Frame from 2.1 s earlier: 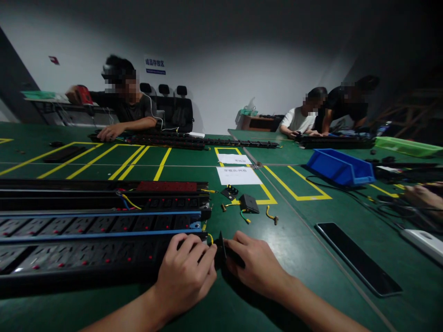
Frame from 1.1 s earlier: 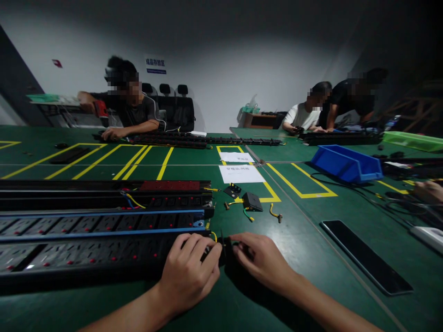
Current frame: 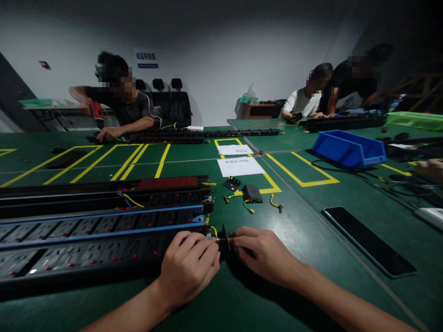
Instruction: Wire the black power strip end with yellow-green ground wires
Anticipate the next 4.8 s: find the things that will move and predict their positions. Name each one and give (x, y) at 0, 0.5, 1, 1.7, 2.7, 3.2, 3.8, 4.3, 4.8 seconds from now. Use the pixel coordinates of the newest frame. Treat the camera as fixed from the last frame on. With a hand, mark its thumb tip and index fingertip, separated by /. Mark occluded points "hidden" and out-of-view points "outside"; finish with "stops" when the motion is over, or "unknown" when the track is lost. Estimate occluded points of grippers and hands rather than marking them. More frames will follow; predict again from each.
right hand: (240, 248)/(226, 248) (240, 250)/(229, 252) (236, 250)/(227, 251) (234, 251)/(224, 251) (231, 254)/(218, 236) (230, 261)/(215, 239) (229, 261)/(217, 236) (228, 263)/(216, 236) (230, 269)/(215, 235)

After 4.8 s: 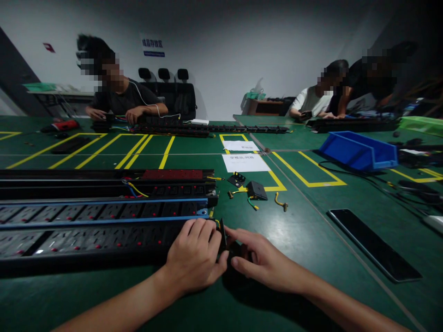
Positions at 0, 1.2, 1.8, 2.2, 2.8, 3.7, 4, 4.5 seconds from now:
right hand: (233, 262)/(219, 229) (233, 255)/(220, 230) (233, 257)/(220, 230) (233, 259)/(219, 229) (233, 260)/(219, 228) (233, 260)/(219, 230) (232, 260)/(218, 229) (231, 252)/(221, 229)

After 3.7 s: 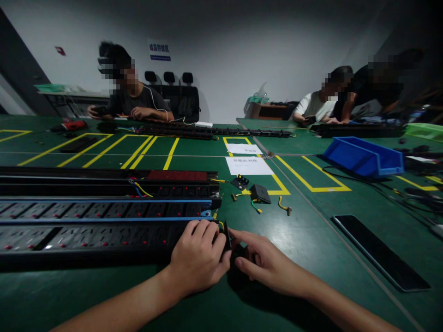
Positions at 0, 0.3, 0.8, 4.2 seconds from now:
left hand: (228, 250)/(221, 242) (228, 251)/(221, 241) (229, 250)/(220, 240) (230, 259)/(227, 252)

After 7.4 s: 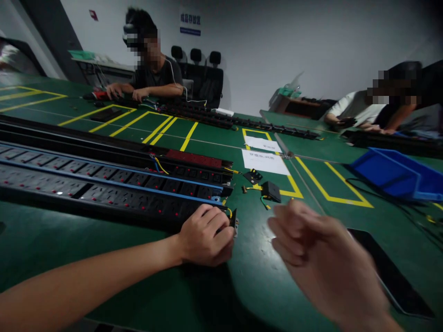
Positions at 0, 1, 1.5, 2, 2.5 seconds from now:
right hand: (295, 229)/(288, 237) (268, 230)/(271, 240) (263, 230)/(269, 238) (260, 226)/(263, 234) (258, 226)/(263, 236)

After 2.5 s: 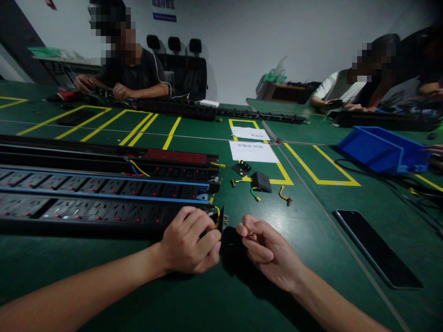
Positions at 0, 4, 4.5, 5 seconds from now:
right hand: (245, 225)/(252, 234) (259, 196)/(249, 206) (251, 205)/(257, 217) (261, 198)/(263, 217)

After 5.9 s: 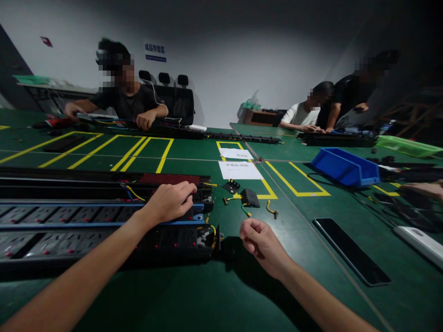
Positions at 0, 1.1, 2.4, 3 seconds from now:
right hand: (241, 225)/(246, 236) (252, 213)/(253, 233) (250, 214)/(253, 235) (250, 216)/(249, 236)

